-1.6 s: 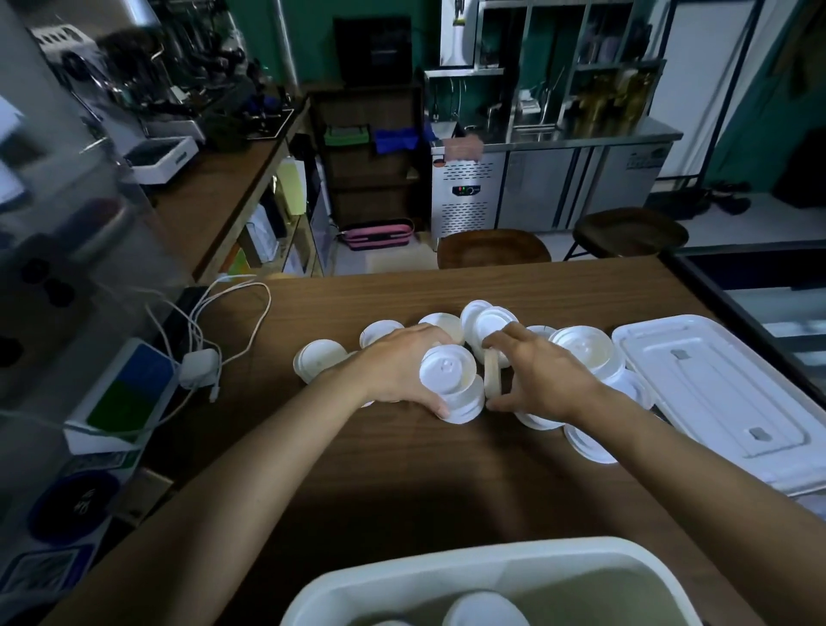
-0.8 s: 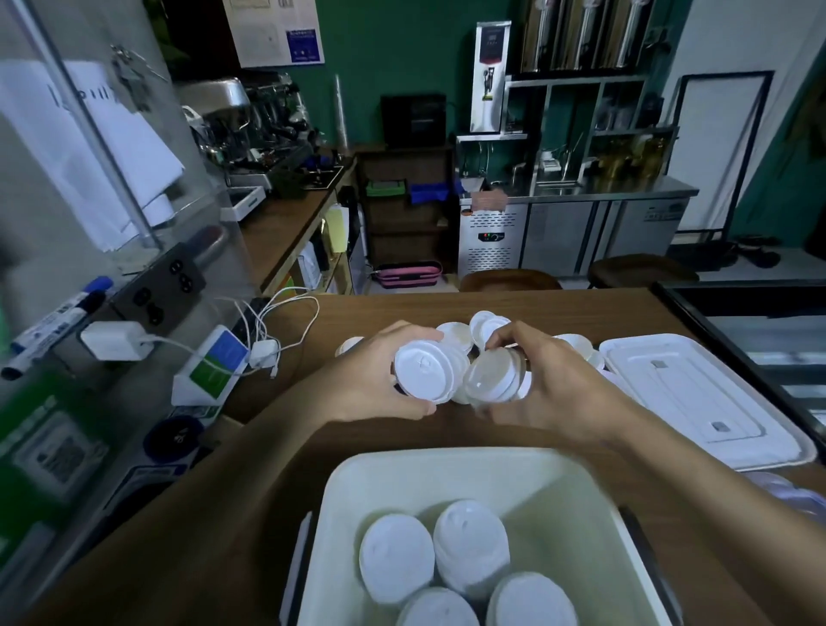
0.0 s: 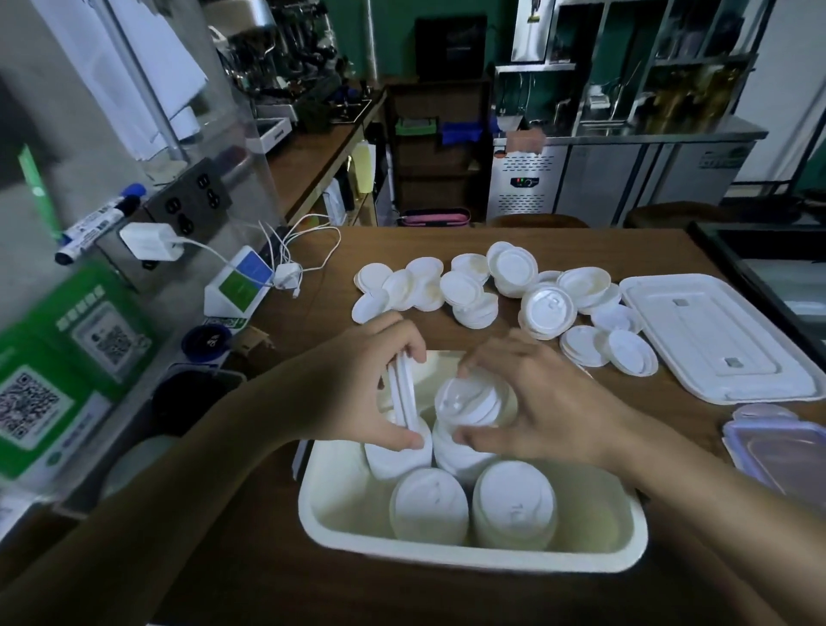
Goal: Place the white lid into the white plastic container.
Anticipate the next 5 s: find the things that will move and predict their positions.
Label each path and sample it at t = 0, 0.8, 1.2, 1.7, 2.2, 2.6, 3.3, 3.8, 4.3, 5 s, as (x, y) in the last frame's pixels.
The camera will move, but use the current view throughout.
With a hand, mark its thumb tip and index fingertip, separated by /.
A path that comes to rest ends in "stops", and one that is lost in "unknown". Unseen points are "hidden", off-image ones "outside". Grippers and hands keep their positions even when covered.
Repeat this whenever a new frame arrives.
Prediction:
white cup lid: (403, 391) (409, 434) (400, 439) (404, 443) stops
white cup lid: (470, 401) (463, 432) (462, 441) (468, 447) (468, 444) (476, 444) stops
white cup lid: (461, 288) (461, 288) (461, 288) (461, 288) (461, 288) (461, 288) (461, 288) (461, 287) (438, 266) (415, 330)
white cup lid: (478, 308) (478, 308) (478, 308) (478, 308) (478, 308) (478, 308) (478, 308) (481, 306) (477, 285) (482, 331)
left hand: (419, 446)/(421, 361) (424, 453)/(417, 403) (398, 464)/(409, 413) (395, 467)/(413, 413) (406, 460)/(425, 403) (412, 430)/(428, 375) (434, 305)/(439, 269) (458, 309)/(459, 288) (447, 288)/(444, 233) (415, 372)/(444, 276)
right hand: (458, 436)/(460, 378) (459, 457)/(460, 415) (465, 472)/(462, 425) (466, 481)/(471, 420) (460, 478)/(473, 412) (453, 445)/(468, 391) (463, 322)/(478, 284) (457, 320)/(469, 298) (457, 309)/(471, 263) (467, 373)/(469, 303)

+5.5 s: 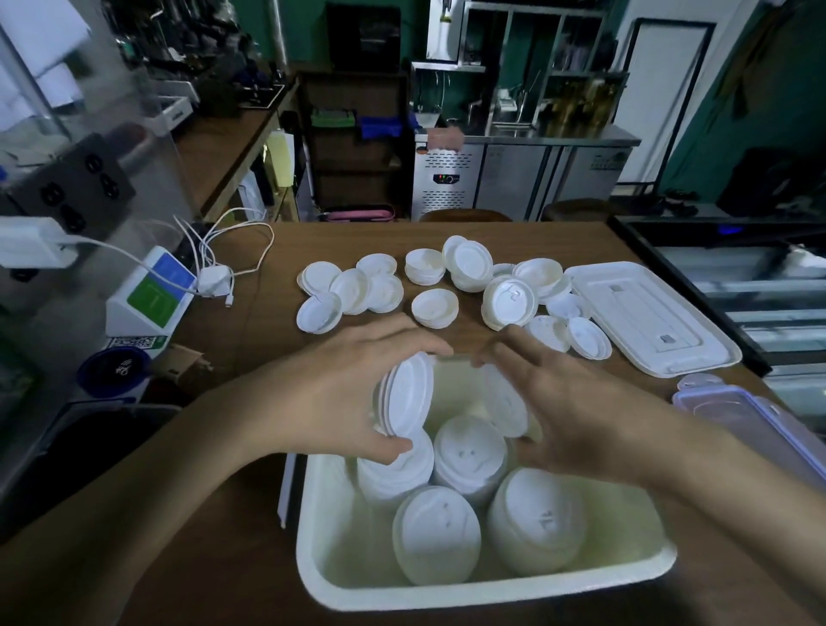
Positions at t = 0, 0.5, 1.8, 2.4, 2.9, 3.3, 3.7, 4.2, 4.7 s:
white cup lid: (407, 395) (408, 437) (400, 456) (393, 459) stops
white cup lid: (502, 400) (476, 437) (470, 452) stops
white cup lid: (435, 306) (435, 306) (435, 306) (435, 306) (435, 306) (439, 299) (442, 305) (424, 302) (398, 280)
white cup lid: hidden hidden hidden hidden hidden hidden hidden (428, 333) (444, 311)
left hand: (415, 446)/(455, 348) (415, 481)/(427, 398) (395, 470)/(390, 447) (420, 461)/(416, 416) (415, 318)/(413, 301) (451, 318)/(444, 272) (450, 328)/(439, 295) (438, 317)/(428, 290) (413, 304)/(417, 264)
right hand: (507, 442)/(471, 365) (479, 476)/(463, 398) (469, 489)/(451, 419) (462, 468)/(450, 394) (464, 323)/(457, 295) (455, 329)/(452, 284) (459, 329)/(456, 292) (432, 342)/(428, 302) (452, 340)/(438, 294)

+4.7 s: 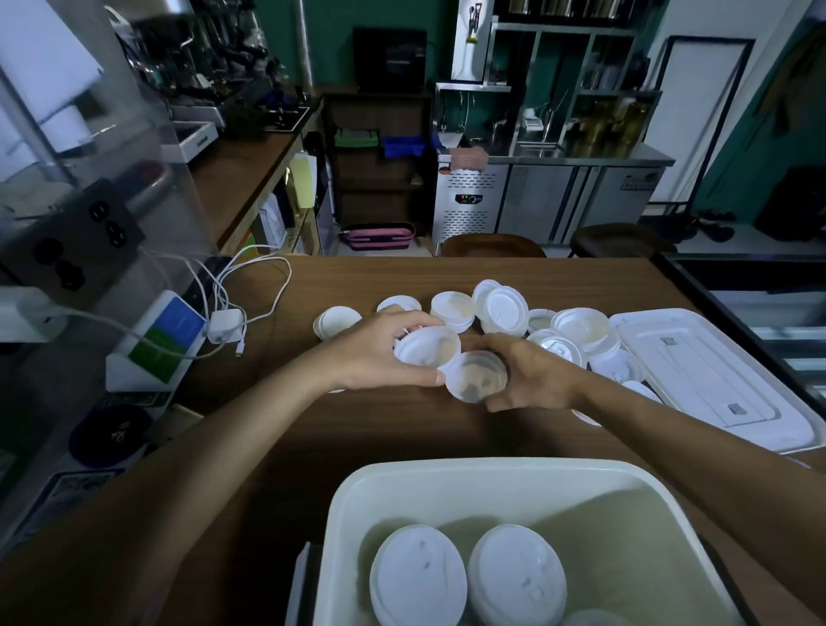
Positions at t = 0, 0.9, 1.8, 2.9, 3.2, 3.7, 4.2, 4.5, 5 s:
white cup lid: (427, 350) (433, 503) (428, 571) (427, 564) (427, 545) (419, 542) stops
white cup lid: (476, 376) (562, 504) (520, 576) (515, 562) (511, 546) (510, 530) stops
left hand: (445, 380)/(449, 327) (463, 608)/(486, 455) outside/(451, 547) (427, 617)/(453, 531) (433, 604)/(452, 518) (441, 438)/(434, 415) (365, 375)/(338, 327) (360, 385)/(341, 345) (362, 388)/(342, 347)
right hand: (486, 412)/(469, 354) (566, 579)/(535, 443) outside/(497, 537) (512, 622)/(497, 513) (498, 599)/(491, 492) (481, 452)/(485, 415) (412, 373)/(413, 309) (398, 369)/(400, 309) (403, 360)/(407, 311)

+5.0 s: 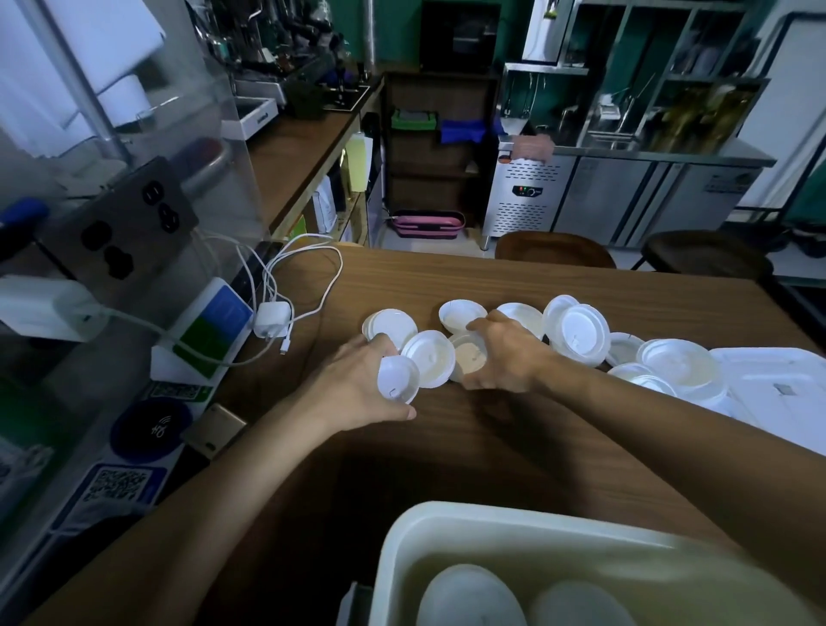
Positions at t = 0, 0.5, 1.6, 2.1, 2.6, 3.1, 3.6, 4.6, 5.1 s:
white cup lid: (396, 379) (419, 378) outside outside outside outside outside outside outside
white cup lid: (469, 354) (482, 358) (670, 607) outside outside outside outside outside outside
left hand: (415, 412)/(395, 361) (451, 431)/(441, 354) outside outside outside outside outside (596, 591)/(602, 545) (452, 401)/(453, 345)
right hand: (460, 381)/(468, 324) (481, 392)/(488, 328) outside/(693, 604) outside outside outside outside (633, 591)/(628, 524) (528, 442)/(519, 377)

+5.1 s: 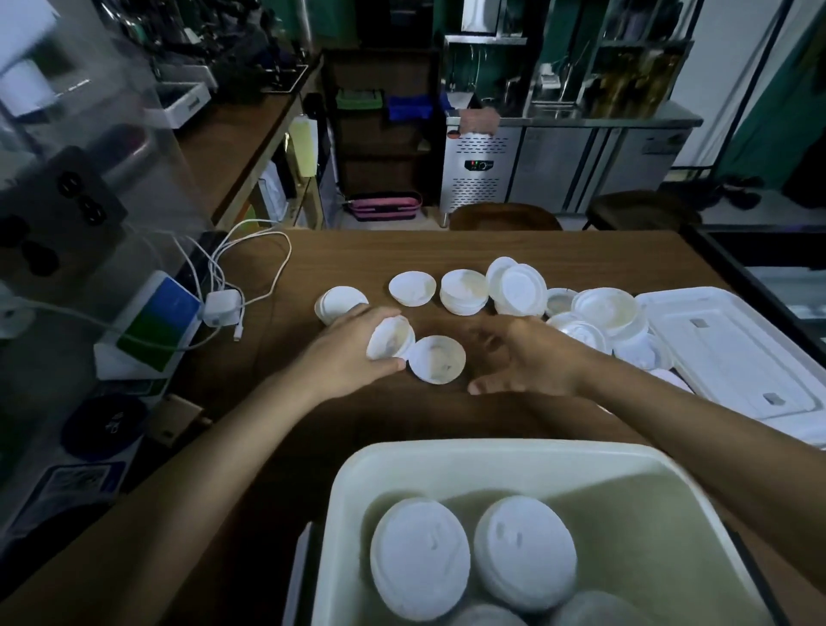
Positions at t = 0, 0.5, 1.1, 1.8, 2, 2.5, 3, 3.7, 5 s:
white cup lid: (390, 339) (389, 335) (393, 323) (506, 538) outside outside outside outside hidden
white cup lid: (438, 359) (436, 354) (462, 333) (571, 454) (611, 579) outside outside outside (596, 620)
left hand: (402, 364)/(400, 312) (407, 367)/(391, 321) (416, 359)/(409, 293) (522, 622)/(562, 407) outside/(583, 585) outside outside outside (463, 399)/(467, 376)
right hand: (472, 391)/(462, 335) (432, 386)/(430, 345) (463, 372)/(462, 306) (579, 556)/(564, 412) outside/(604, 542) outside/(575, 604) outside/(573, 613) outside/(571, 611) (519, 413)/(522, 378)

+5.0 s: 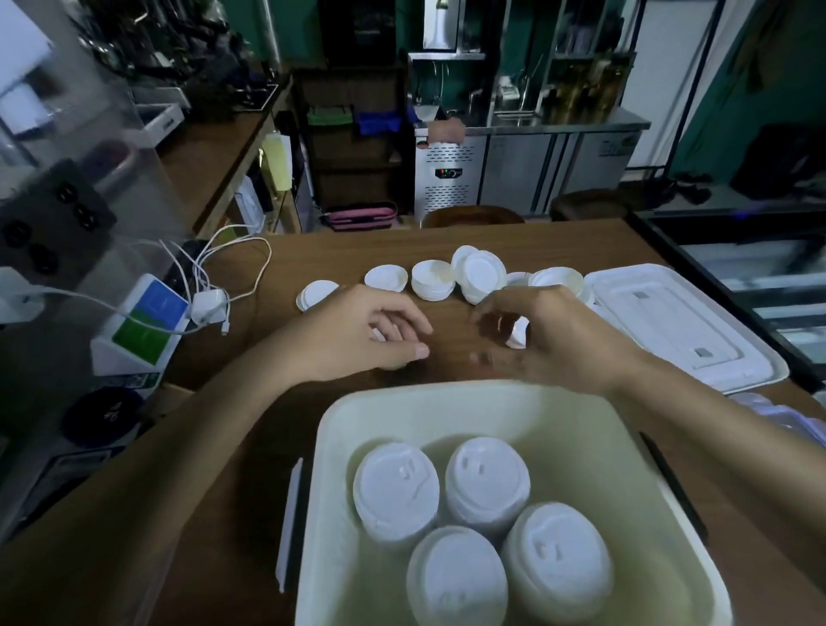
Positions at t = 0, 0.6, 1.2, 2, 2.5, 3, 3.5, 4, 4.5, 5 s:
white cup lid: hidden (404, 338) (426, 336) (430, 320) (420, 412) (409, 471) (402, 481) (404, 488) stops
white cup lid: hidden (521, 314) (525, 311) (499, 300) (483, 409) (525, 455) (488, 471) (485, 478) stops
left hand: (426, 351)/(429, 333) (418, 364)/(406, 320) (439, 364)/(431, 318) (442, 367)/(455, 272) (436, 478)/(457, 350) (419, 526)/(441, 434) (414, 518)/(428, 424) (421, 522)/(429, 439) (447, 481)/(444, 417) (427, 355)/(426, 316)
right hand: (474, 360)/(476, 332) (506, 340)/(522, 273) (513, 336)/(529, 278) (482, 341)/(483, 264) (473, 478)/(450, 367) (517, 528)/(482, 401) (482, 528)/(483, 437) (472, 529)/(464, 448) (476, 465)/(469, 409) (504, 339)/(507, 294)

